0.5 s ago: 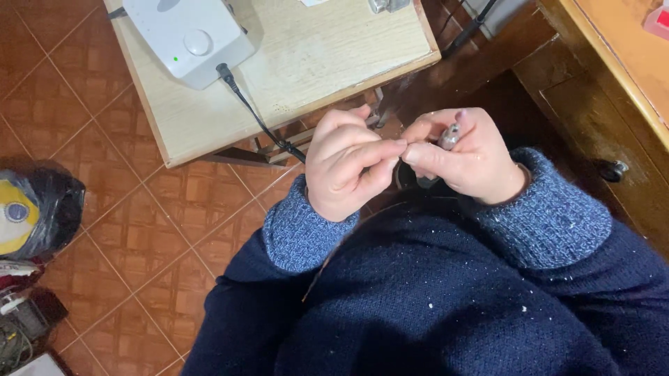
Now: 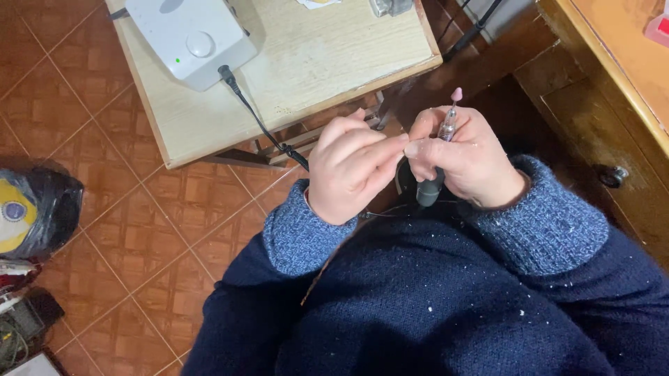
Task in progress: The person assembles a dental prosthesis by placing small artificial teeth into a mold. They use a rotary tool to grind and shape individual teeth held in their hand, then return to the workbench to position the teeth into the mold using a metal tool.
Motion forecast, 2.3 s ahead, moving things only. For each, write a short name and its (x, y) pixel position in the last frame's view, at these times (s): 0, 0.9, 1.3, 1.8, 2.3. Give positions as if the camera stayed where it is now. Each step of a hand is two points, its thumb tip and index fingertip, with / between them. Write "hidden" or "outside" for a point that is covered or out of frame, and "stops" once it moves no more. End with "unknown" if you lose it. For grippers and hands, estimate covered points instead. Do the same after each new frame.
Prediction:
handheld rotary tool with pink bit: (442, 138) (433, 164) (431, 172) (433, 173) (436, 177)
small artificial tooth: (405, 153) (405, 173) (421, 187) stops
left hand: (398, 154)/(404, 139) (404, 180)/(405, 158) (418, 192)/(421, 174) (418, 191)/(423, 176) (423, 193)/(425, 178)
right hand: (413, 146)/(415, 151) (414, 165)/(429, 175) (404, 196)/(430, 176) (409, 196)/(432, 177) (407, 190)/(437, 177)

